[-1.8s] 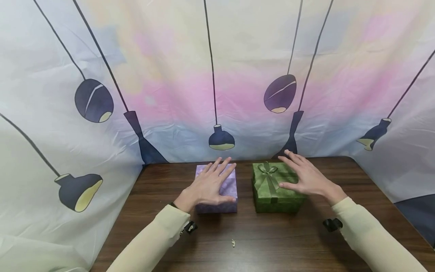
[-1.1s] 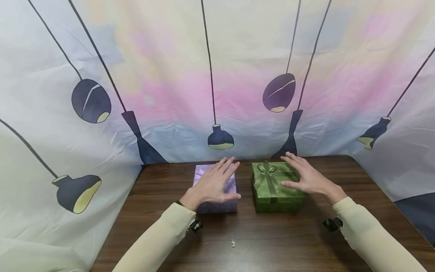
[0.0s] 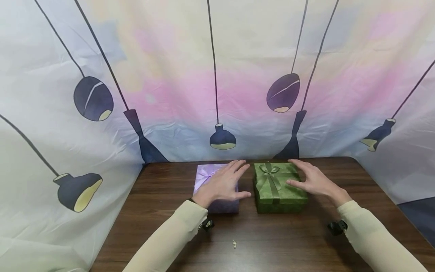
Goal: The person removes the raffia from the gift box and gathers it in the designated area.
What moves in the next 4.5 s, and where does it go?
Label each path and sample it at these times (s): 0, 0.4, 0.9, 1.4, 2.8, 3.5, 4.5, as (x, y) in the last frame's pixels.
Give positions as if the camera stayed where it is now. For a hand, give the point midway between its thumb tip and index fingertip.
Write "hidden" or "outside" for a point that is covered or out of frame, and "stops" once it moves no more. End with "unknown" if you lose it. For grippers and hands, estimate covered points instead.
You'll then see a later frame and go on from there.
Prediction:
right hand: (284, 171) (285, 171) (286, 172) (289, 172) (292, 176) (294, 179) (294, 184)

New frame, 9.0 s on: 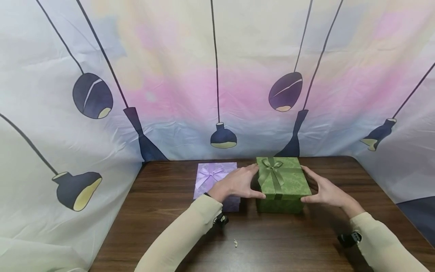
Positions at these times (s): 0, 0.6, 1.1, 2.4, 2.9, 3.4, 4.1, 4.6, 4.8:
green gift box lid with ribbon bow: (283, 178) (285, 176) (286, 178) (289, 184) (289, 187) (291, 189) (291, 194) (293, 198) (293, 199)
right hand: (297, 181) (299, 181) (301, 183) (306, 190) (308, 192) (310, 194) (311, 199) (313, 204) (314, 205)

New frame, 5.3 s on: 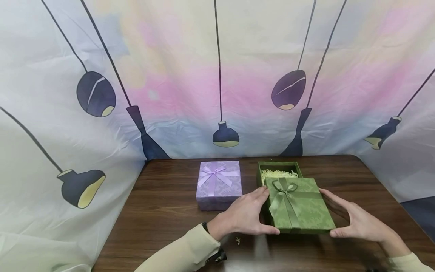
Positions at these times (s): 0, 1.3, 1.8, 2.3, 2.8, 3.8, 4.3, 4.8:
green gift box lid with ribbon bow: (298, 205) (301, 221) (301, 228) (297, 233) (294, 236) (295, 240) stops
left hand: (270, 208) (271, 227) (272, 235) (267, 240) (266, 241) (266, 248) stops
right hand: (321, 210) (327, 221) (325, 225) (317, 228) (315, 232) (315, 236) (310, 236) (307, 234)

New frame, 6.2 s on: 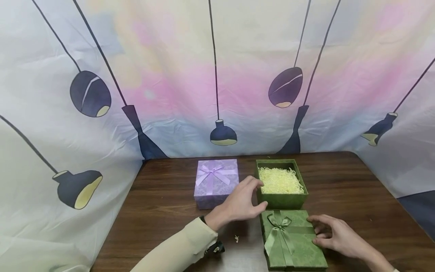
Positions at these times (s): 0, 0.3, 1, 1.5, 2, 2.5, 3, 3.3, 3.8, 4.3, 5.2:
left hand: (260, 195) (260, 186) (258, 178) stops
right hand: (304, 231) (305, 231) (305, 230) (305, 230) (304, 230) (304, 230) (304, 230) (304, 230) (304, 231) (304, 229) (305, 206)

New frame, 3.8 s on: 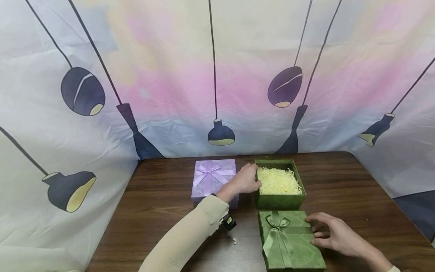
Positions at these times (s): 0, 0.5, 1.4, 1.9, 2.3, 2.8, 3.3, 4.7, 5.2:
pale yellow raffia: (279, 181) (279, 181) (279, 181) (279, 181) (279, 181) (279, 181) (279, 181) (268, 182) (267, 182)
right hand: (303, 232) (303, 230) (304, 207) (298, 195) (292, 185) (276, 178) (271, 177) (262, 183) (260, 183)

